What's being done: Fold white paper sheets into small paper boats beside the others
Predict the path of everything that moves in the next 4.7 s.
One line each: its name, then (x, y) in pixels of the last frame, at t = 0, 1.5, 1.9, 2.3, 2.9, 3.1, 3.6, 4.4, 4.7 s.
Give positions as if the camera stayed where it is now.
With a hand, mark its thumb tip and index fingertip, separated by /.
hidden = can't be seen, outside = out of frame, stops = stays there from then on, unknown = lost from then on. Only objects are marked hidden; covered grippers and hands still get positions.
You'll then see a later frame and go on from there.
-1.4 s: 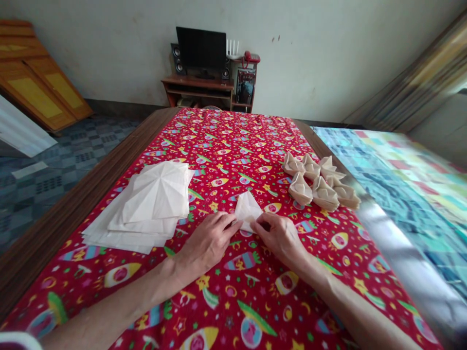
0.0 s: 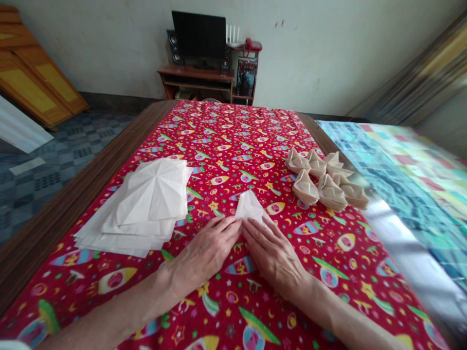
white folded paper sheet: (250, 210) (255, 222) (254, 219) (253, 219) (253, 219) (254, 220) (252, 218) (245, 219) (245, 218)
left hand: (232, 241)/(247, 228) (246, 216)/(260, 200) (246, 212)/(259, 196) (246, 213)/(260, 199) (247, 215)/(260, 202) (248, 214)/(256, 204) (246, 211)/(252, 201) (238, 210)/(235, 211) (230, 208)/(229, 212)
right hand: (253, 246)/(240, 233) (270, 236)/(275, 228) (271, 231)/(275, 233) (272, 232)/(278, 233) (275, 233)/(279, 233) (274, 234)/(278, 233) (265, 230)/(273, 229) (258, 215)/(259, 218) (265, 218)/(263, 223)

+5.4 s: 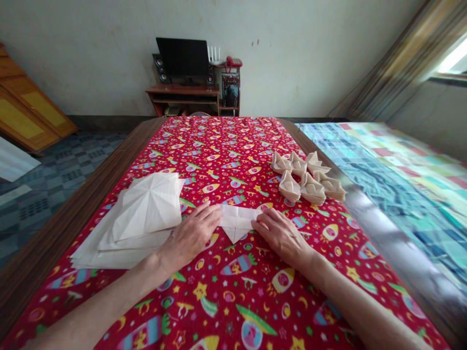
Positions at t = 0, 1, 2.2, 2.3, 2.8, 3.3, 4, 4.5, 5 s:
left hand: (211, 228)/(227, 219) (227, 244)/(238, 224) (224, 221)/(223, 218) (225, 219)/(223, 217) (218, 214)/(224, 217) (218, 219)/(217, 224) (219, 211)/(213, 217) (234, 234)/(251, 221) (245, 245)/(251, 222)
right hand: (258, 229)/(253, 229) (255, 251)/(248, 226) (252, 222)/(251, 195) (252, 220)/(249, 200) (252, 217)/(251, 221) (258, 223)/(254, 227) (257, 218)/(262, 225) (257, 218)/(260, 223) (254, 239)/(239, 221)

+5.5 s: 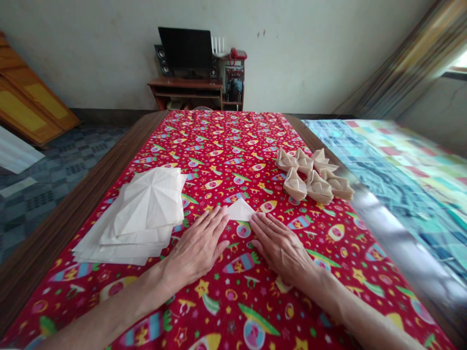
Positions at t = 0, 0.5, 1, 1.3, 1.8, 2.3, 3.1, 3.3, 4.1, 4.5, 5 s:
white folded paper sheet: (240, 211) (234, 210) (234, 206) (233, 199) (239, 194) (240, 202) (242, 216) (243, 216) (242, 214) stops
left hand: (227, 241)/(231, 218) (218, 220)/(226, 208) (222, 213)/(228, 200) (224, 207)/(215, 188) (240, 205)/(240, 199) (237, 205)/(239, 208) (232, 210)/(244, 204) (233, 212)/(246, 203) (236, 215)/(242, 211) (234, 216)/(244, 209) (239, 224)/(244, 222)
right hand: (255, 241)/(248, 223) (242, 220)/(246, 220) (244, 215)/(243, 214) (246, 211)/(244, 212) (248, 204)/(248, 204) (247, 206)/(247, 204) (254, 214)/(248, 210) (254, 215)/(247, 211) (253, 223)/(246, 221) (252, 225)/(249, 228) (254, 223)/(249, 220)

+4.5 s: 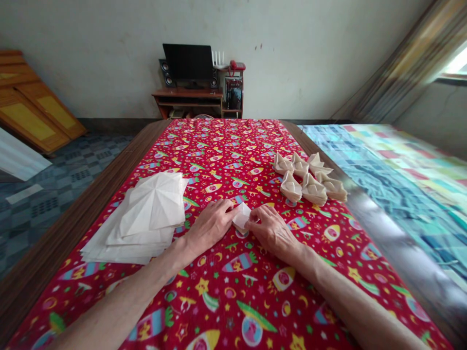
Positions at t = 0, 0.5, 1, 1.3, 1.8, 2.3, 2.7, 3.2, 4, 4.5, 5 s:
white folded paper sheet: (242, 217) (244, 214) (243, 218) (243, 218) (243, 218) (244, 218) (242, 217) (243, 218) (244, 215) (243, 207) (238, 218)
left hand: (233, 218)/(243, 211) (238, 225)/(243, 223) (234, 215)/(230, 218) (234, 213)/(227, 217) (235, 213)/(234, 209) (238, 234)/(248, 219) (238, 234)/(249, 217) (226, 229)/(233, 214) (241, 206)/(235, 217) (236, 206)/(233, 188) (232, 214)/(238, 197)
right hand: (251, 226)/(247, 229) (252, 225)/(247, 222) (251, 214)/(251, 218) (250, 212)/(254, 218) (251, 212)/(255, 218) (252, 212)/(255, 217) (250, 223)/(242, 219) (269, 232)/(253, 218) (243, 221)/(243, 213) (252, 204)/(249, 211) (248, 217)/(246, 217)

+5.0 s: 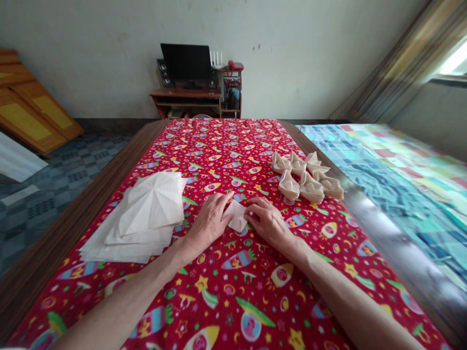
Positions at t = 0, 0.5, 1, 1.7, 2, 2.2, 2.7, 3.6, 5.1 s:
white folded paper sheet: (236, 216) (238, 217) (238, 216) (235, 210) (235, 211) (235, 211) (235, 210) (236, 208) (231, 206)
left hand: (231, 213)/(236, 196) (224, 222)/(237, 217) (229, 229)/(236, 222) (228, 218)/(228, 219) (227, 213)/(223, 219) (227, 214)/(221, 218) (227, 212)/(221, 215) (234, 232)/(243, 215) (226, 214)/(232, 200)
right hand: (246, 215)/(244, 215) (254, 234)/(238, 227) (255, 228)/(245, 222) (245, 212)/(244, 216) (244, 210)/(247, 216) (244, 210)/(248, 216) (242, 208)/(247, 212) (245, 211)/(243, 210) (241, 212)/(241, 212)

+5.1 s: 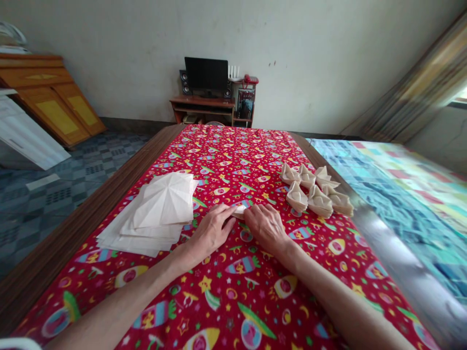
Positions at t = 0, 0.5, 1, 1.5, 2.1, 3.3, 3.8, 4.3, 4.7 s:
white folded paper sheet: (239, 211) (244, 208) (245, 216) (246, 223) (247, 226) (246, 225) (248, 217) (239, 217) (246, 224)
left hand: (234, 218)/(241, 205) (242, 213)/(249, 199) (237, 214)/(248, 205) (241, 224)/(247, 218) (243, 236)/(246, 229) (241, 223)/(233, 227) (239, 223)/(234, 224) (231, 216)/(235, 219) (240, 226)/(241, 226)
right hand: (248, 218)/(248, 219) (249, 214)/(249, 213) (252, 219)/(249, 217) (255, 226)/(249, 218) (256, 234)/(251, 231) (250, 224)/(256, 227) (255, 220)/(257, 226) (249, 225)/(248, 225) (253, 229)/(251, 232)

